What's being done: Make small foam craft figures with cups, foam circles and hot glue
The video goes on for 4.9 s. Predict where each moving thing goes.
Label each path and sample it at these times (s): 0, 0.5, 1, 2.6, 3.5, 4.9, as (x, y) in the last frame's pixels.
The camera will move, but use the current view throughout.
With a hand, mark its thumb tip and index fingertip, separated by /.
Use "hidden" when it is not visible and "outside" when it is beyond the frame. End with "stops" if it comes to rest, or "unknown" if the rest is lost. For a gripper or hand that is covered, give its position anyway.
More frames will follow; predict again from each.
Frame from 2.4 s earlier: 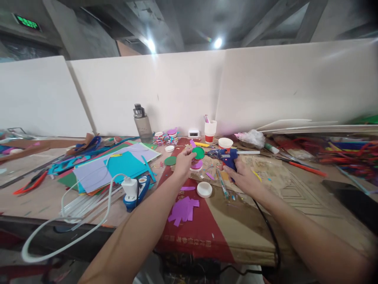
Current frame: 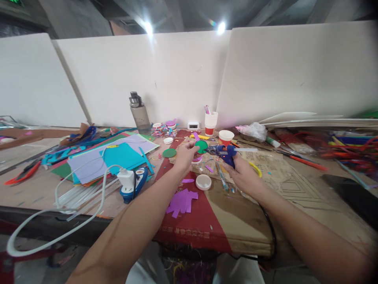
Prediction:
blue hot glue gun: (227, 153) (228, 153) (236, 149) (279, 157) (277, 167) (277, 167)
small purple foam strip: (209, 169) (209, 169) (209, 169) (209, 169) hidden (210, 153)
left hand: (202, 147)/(199, 145) (201, 146)/(198, 145) (204, 149)/(201, 148) (202, 147)/(198, 144) (201, 145)/(199, 142) (210, 149)/(203, 144)
right hand: (223, 163)/(221, 156) (224, 163)/(222, 158) (227, 157)/(230, 162) (269, 159)/(274, 164) unknown

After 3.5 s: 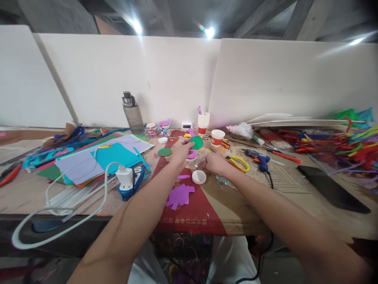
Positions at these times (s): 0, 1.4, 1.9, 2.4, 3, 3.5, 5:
green foam circle with purple tab: (196, 143) (200, 144) (197, 145) (200, 146) (202, 147) (203, 148) (207, 150)
small purple foam strip: hidden (205, 150) (204, 152) (206, 154) (207, 156) (208, 156) (211, 159)
left hand: (196, 143)/(194, 141) (204, 146)/(198, 142) (202, 149)/(197, 143) (205, 151)/(199, 144) (203, 150)/(202, 146) (205, 150)/(203, 146) (209, 147)/(209, 148)

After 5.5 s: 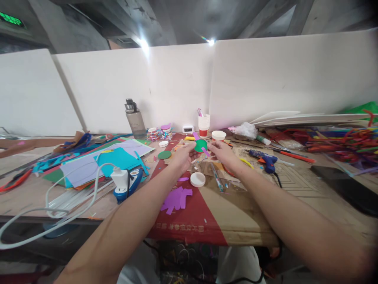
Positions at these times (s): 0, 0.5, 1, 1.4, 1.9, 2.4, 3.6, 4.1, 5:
left hand: (198, 143)/(197, 144) (201, 148)/(199, 145) (201, 148)/(199, 146) (199, 148)/(197, 145) (202, 147)/(197, 146) (202, 148)/(198, 146) (203, 148)/(196, 146) (202, 149)/(195, 146) (206, 153)/(207, 150)
right hand: (206, 145)/(207, 149) (200, 150)/(208, 157) (202, 151)/(208, 158) (205, 147)/(206, 155) (205, 147)/(207, 153) (201, 150)/(208, 155) (206, 146)/(207, 149) (207, 147)/(209, 150) (207, 150)/(204, 140)

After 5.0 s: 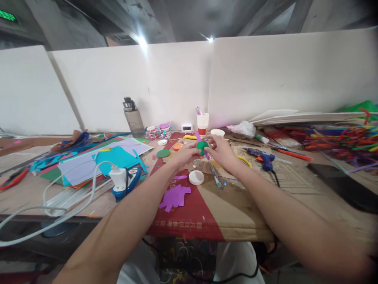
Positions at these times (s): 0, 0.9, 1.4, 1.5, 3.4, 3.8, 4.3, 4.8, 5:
blue hot glue gun: (265, 158) (265, 158) (265, 158) (265, 158) (263, 153) (242, 128) (216, 137) (218, 138) (220, 138)
green foam circle with purple tab: (202, 148) (203, 147) (200, 148) (200, 147) (202, 164) stops
small purple foam strip: (207, 155) (202, 157) (197, 156) (197, 155) (203, 169) stops
left hand: (205, 152)/(205, 149) (200, 138)/(205, 142) (197, 137)/(203, 139) (196, 137)/(201, 139) (189, 135)/(190, 135) stops
right hand: (206, 149)/(203, 138) (205, 145)/(205, 139) (204, 146)/(205, 142) (205, 144)/(206, 142) (260, 156)/(263, 159) (236, 145)/(235, 137) (213, 147)/(210, 137) (215, 149)/(212, 142) (216, 149)/(214, 140)

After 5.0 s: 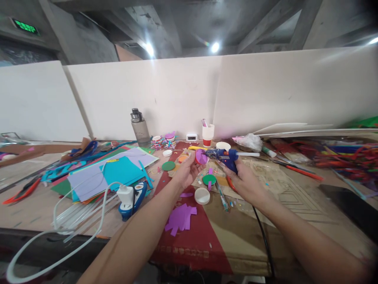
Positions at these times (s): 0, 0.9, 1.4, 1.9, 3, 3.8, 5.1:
right hand: (224, 168)/(222, 157) (226, 169)/(223, 161) (221, 171)/(220, 166) (223, 171)/(220, 165) (224, 172)/(221, 168) (228, 169)/(225, 163) (226, 170)/(224, 167)

